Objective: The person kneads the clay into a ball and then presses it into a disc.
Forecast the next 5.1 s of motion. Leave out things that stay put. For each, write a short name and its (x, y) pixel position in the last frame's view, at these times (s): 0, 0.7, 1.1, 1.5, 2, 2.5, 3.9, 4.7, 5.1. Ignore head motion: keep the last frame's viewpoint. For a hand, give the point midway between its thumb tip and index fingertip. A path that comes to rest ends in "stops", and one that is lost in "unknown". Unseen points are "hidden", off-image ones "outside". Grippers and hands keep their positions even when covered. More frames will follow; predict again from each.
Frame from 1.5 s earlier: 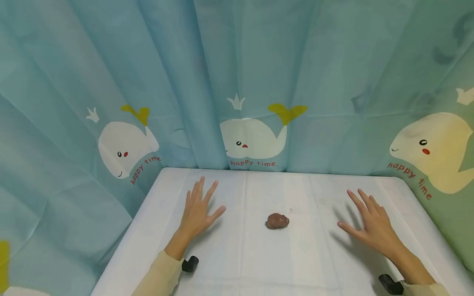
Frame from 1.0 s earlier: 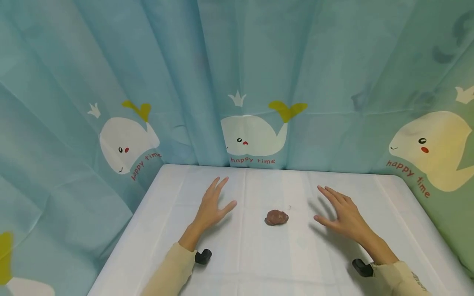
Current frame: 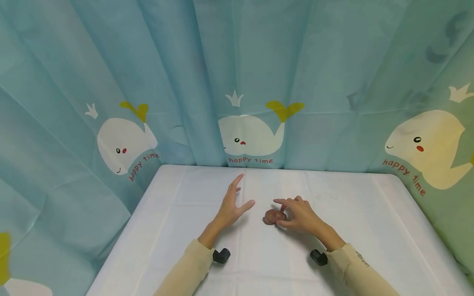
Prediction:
brown lump of clay: (273, 217) (273, 217) (272, 204) (271, 202) (269, 201) (275, 207) stops
left hand: (248, 187) (249, 189) (256, 181) (263, 178) (265, 176) (269, 180) (272, 177) (273, 175) (269, 172)
right hand: (276, 213) (276, 217) (274, 205) (273, 203) (270, 202) (279, 190) (288, 177) stops

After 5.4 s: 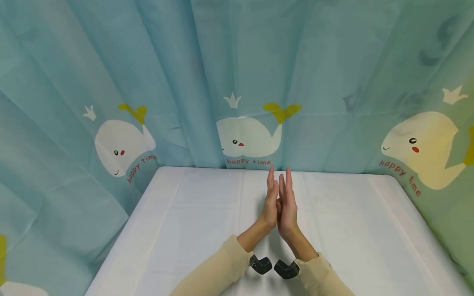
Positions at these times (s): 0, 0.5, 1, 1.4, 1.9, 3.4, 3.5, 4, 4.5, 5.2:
brown lump of clay: (279, 208) (272, 202) (278, 202) (276, 206) (277, 203) hidden hidden (276, 203) (285, 203) (279, 209)
left hand: (274, 173) (262, 165) (268, 169) (270, 168) (269, 168) (274, 163) (276, 164) (270, 165) (276, 170) (270, 173)
right hand: (290, 176) (285, 176) (290, 170) (289, 172) (288, 171) (289, 170) (291, 168) (286, 170) (295, 163) (286, 171)

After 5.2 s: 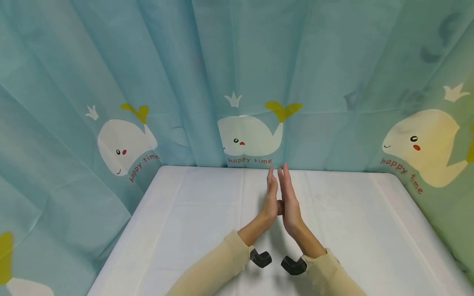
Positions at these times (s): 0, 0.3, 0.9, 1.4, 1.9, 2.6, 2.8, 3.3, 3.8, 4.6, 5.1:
right hand: (287, 170) (291, 166) (289, 165) (289, 169) (281, 170) (282, 167) (285, 166) (275, 174) (285, 169) (279, 168) (284, 164)

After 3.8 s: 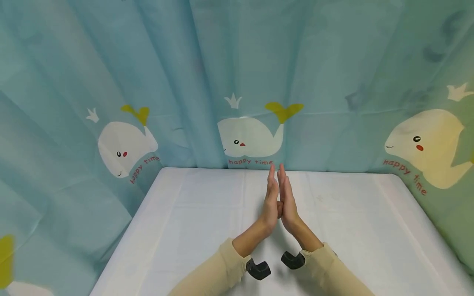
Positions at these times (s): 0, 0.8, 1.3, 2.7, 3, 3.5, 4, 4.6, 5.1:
brown lump of clay: (280, 209) (276, 208) (277, 206) (269, 203) (275, 204) (272, 207) (280, 208) (278, 204) (280, 202)
left hand: (273, 171) (266, 169) (268, 169) (257, 163) (264, 167) (259, 163) (272, 170) (266, 163) (270, 164)
right hand: (285, 170) (279, 170) (284, 166) (269, 169) (275, 162) (272, 171) (282, 164) (281, 166) (286, 162)

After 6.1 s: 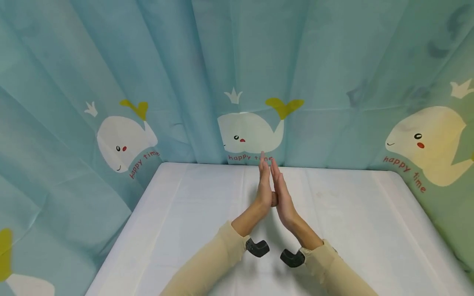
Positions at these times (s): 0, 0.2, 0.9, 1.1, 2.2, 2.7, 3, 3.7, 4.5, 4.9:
brown lump of clay: (274, 199) (273, 196) (275, 193) (281, 196) (265, 210) (272, 206) (265, 205) (269, 202) (271, 204) (281, 201)
left hand: (267, 158) (263, 157) (261, 154) (270, 161) (255, 168) (264, 170) (257, 166) (261, 162) (266, 166) (274, 170)
right hand: (281, 164) (279, 165) (278, 158) (285, 156) (269, 177) (278, 170) (270, 174) (274, 172) (277, 172) (289, 163)

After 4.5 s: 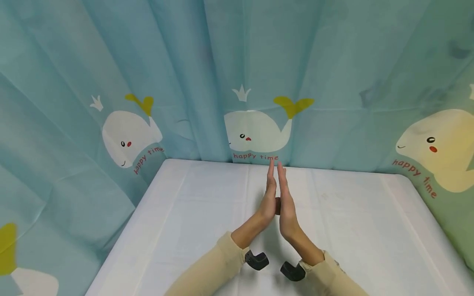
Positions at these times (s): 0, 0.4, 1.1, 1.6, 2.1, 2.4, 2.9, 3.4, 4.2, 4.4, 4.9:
brown lump of clay: (278, 206) (288, 203) (288, 202) (280, 201) (275, 201) (287, 202) (281, 203) (277, 204) (292, 205) (281, 207) (286, 206)
left hand: (273, 166) (282, 171) (281, 169) (273, 164) (268, 159) (279, 170) (270, 166) (268, 164) (285, 171) (274, 162) (279, 162)
right hand: (284, 173) (297, 164) (299, 162) (288, 166) (282, 172) (296, 160) (288, 166) (287, 170) (304, 163) (294, 171) (297, 169)

